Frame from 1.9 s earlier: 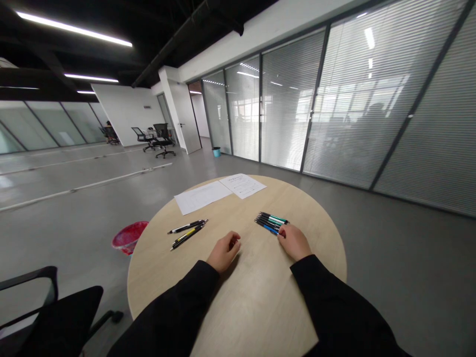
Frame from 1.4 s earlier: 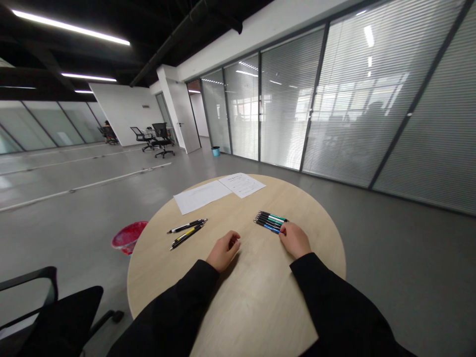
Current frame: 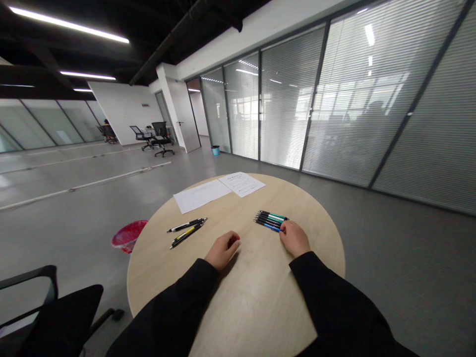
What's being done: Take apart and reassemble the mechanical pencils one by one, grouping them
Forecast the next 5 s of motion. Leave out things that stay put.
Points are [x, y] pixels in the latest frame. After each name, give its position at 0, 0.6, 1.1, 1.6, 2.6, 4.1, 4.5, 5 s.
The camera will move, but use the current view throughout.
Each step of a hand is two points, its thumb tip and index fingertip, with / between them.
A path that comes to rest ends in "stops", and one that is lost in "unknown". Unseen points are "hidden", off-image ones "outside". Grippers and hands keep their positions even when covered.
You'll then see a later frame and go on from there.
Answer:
black mechanical pencil: [186, 236] [186, 236] hidden hidden [237, 233] [242, 228] stops
left hand: [241, 242]/[240, 243] [236, 240]/[237, 241] [198, 229]/[199, 228] [194, 228]/[196, 228] [235, 229]/[234, 230] [228, 230]/[226, 231] stops
right hand: [283, 231]/[282, 232] [282, 231]/[282, 230] [271, 233]/[272, 236] [262, 238]/[263, 241] [245, 241]/[238, 239] [260, 226]/[259, 226] stops

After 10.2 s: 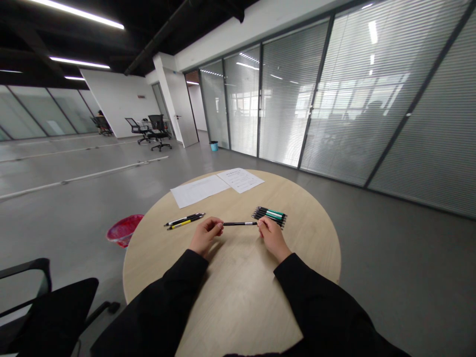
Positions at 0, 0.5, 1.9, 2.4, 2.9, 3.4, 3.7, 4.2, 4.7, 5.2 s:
left hand: [224, 224]/[222, 225] [224, 224]/[222, 225] [226, 225]/[223, 227] [225, 226]/[223, 227] [226, 226]/[224, 227] [226, 226]/[224, 227] [226, 226]/[223, 226] [224, 224]/[223, 224] [223, 223]/[220, 229] [224, 223]/[219, 237]
right hand: [259, 221]/[259, 229] [259, 221]/[259, 230] [260, 220]/[264, 232] [260, 220]/[264, 233] [260, 220]/[264, 234] [260, 220]/[264, 234] [259, 221]/[257, 231] [251, 232]/[249, 234] [249, 233]/[248, 239] [252, 230]/[248, 231]

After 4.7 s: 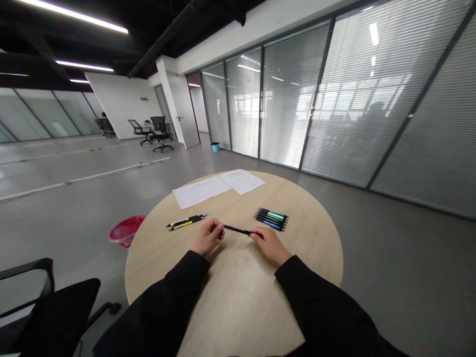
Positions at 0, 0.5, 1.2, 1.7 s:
right hand: [251, 235]/[249, 240] [253, 232]/[250, 232] stops

